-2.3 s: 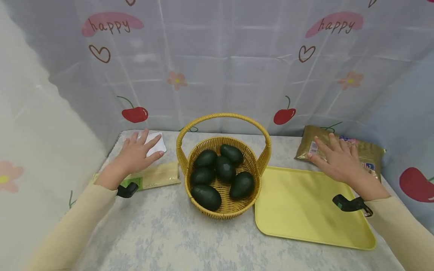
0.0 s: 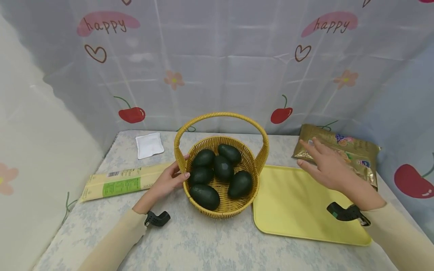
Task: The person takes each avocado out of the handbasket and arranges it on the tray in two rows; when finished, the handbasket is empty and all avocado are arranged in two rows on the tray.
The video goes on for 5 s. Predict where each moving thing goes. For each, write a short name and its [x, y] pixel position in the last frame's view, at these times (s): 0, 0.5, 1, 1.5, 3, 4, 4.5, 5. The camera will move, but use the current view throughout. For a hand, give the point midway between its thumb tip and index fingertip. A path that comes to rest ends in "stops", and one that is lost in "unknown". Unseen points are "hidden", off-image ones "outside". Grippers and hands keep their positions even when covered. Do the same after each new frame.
dark green avocado: [204, 196] [204, 196] [204, 196] [204, 196] [204, 197] [210, 199] stops
right hand: [300, 151] [288, 161] [266, 179] [240, 185] [203, 195] [205, 200] stops

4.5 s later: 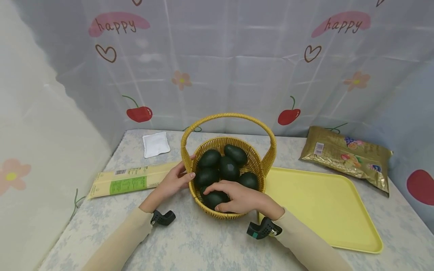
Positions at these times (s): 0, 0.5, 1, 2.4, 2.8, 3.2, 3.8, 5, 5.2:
dark green avocado: [216, 199] [218, 199] [231, 192] [291, 179] [290, 174] [280, 175] [275, 176] stops
right hand: [211, 201] [214, 201] [225, 193] [291, 178] [289, 170] [279, 169] [273, 169] [276, 167] [276, 167]

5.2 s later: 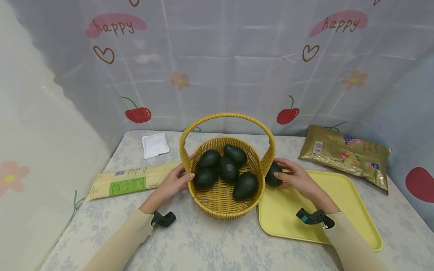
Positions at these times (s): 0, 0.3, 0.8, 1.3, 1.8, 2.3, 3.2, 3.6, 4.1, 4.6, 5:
dark green avocado: [245, 187] [245, 187] [245, 187] [245, 187] [245, 187] [245, 187] [245, 187] [246, 188] [244, 189] [239, 194] [234, 196]
right hand: [276, 166] [274, 168] [274, 167] [277, 166] [284, 162] [285, 164] [257, 179] [243, 187] [246, 193] [238, 197] [229, 196]

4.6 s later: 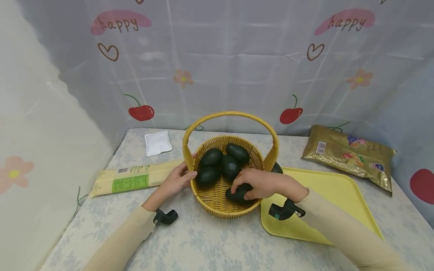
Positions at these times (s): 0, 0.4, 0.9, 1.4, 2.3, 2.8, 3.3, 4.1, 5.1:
dark green avocado: [241, 193] [236, 195] [233, 198] [232, 197] [233, 197] [244, 189] [265, 185] [302, 179] [304, 173]
right hand: [240, 197] [231, 195] [228, 199] [228, 199] [229, 199] [242, 188] [265, 185] [303, 177] [304, 168]

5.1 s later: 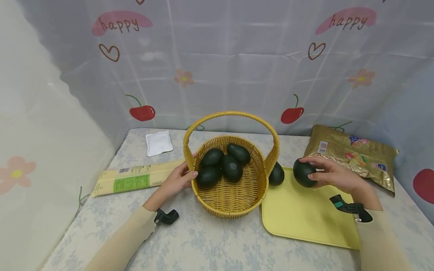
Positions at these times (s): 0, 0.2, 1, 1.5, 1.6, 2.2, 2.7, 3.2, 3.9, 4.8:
dark green avocado: [305, 173] [306, 174] [304, 177] [302, 176] [301, 176] [305, 176] [294, 175] [294, 174] [300, 174] [302, 175]

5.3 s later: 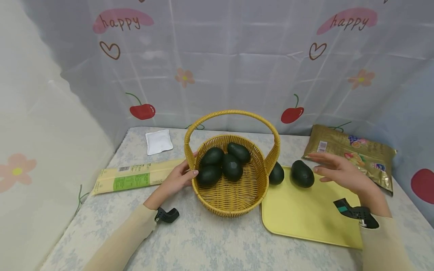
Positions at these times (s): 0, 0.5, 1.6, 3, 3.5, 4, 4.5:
dark green avocado: [233, 168] [233, 168] [233, 168] [233, 183] stops
right hand: [313, 162] [294, 172] [237, 168] [230, 183] stops

